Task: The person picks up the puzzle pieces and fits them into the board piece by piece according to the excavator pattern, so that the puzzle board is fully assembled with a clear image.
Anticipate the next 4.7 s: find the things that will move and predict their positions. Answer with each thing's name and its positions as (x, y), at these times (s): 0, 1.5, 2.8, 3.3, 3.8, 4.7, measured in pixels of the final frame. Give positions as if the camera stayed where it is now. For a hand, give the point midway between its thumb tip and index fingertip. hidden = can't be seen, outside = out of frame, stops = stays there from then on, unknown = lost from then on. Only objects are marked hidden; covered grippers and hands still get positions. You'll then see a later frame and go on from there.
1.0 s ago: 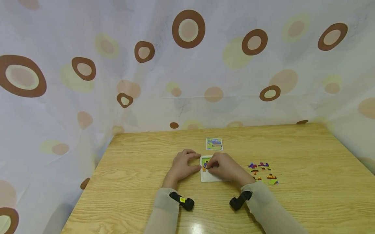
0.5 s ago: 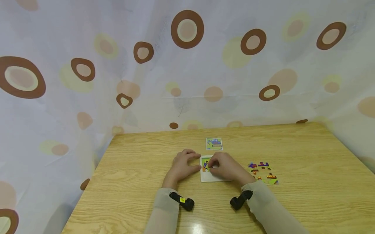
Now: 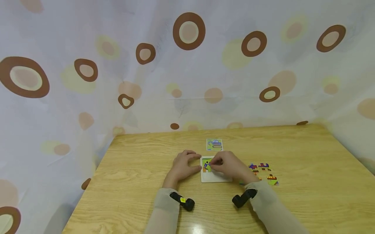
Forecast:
purple and red puzzle piece: (254, 168) (254, 168) (254, 168) (253, 165) (249, 162) (237, 156)
right hand: (213, 164) (244, 156) (253, 164) (253, 161) (251, 159) (238, 155)

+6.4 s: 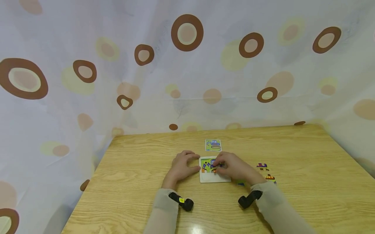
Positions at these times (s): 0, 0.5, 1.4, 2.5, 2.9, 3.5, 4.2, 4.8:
right hand: (217, 167) (216, 167) (218, 169) (238, 161) (254, 159) (267, 158) (265, 162) (264, 163)

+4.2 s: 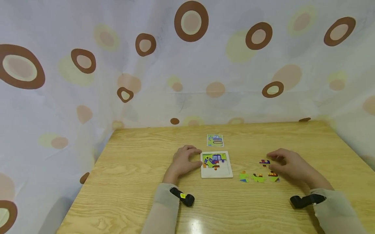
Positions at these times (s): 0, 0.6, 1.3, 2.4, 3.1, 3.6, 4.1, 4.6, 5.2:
purple striped puzzle piece: (265, 163) (265, 162) (267, 158) (234, 156) (224, 162) stops
right hand: (268, 159) (267, 160) (270, 157) (238, 156) (228, 161) (228, 162) (224, 162) stops

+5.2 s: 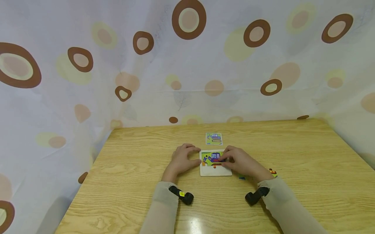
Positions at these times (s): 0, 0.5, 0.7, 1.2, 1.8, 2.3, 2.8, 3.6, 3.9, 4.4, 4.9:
green puzzle piece with blue corner: (242, 177) (242, 177) (242, 177) (242, 177) (242, 177) (242, 177) (243, 173) (235, 164) (227, 159) (214, 159) (206, 166)
right hand: (222, 161) (224, 162) (225, 158) (239, 154) (242, 166) (242, 171) (242, 171) (235, 162) (228, 158) (217, 160) (210, 166)

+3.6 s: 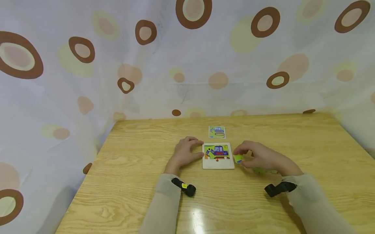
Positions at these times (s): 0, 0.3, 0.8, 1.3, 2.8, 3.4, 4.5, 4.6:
green puzzle piece with blue corner: (238, 159) (231, 154) (217, 154) (209, 160) stops
right hand: (238, 157) (232, 153) (220, 155) (213, 160) (213, 161) (214, 159) (243, 153) (246, 153)

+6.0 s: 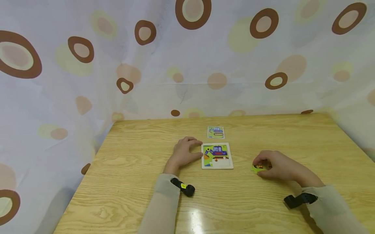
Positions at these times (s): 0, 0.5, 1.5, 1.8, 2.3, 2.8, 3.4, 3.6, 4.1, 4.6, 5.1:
green puzzle piece with orange tread: (258, 168) (254, 163) (226, 156) (221, 157) (218, 162) stops
right hand: (256, 167) (252, 162) (226, 156) (221, 157) (219, 162) (218, 163) (218, 162) (219, 163) (221, 160) (232, 153) (251, 154)

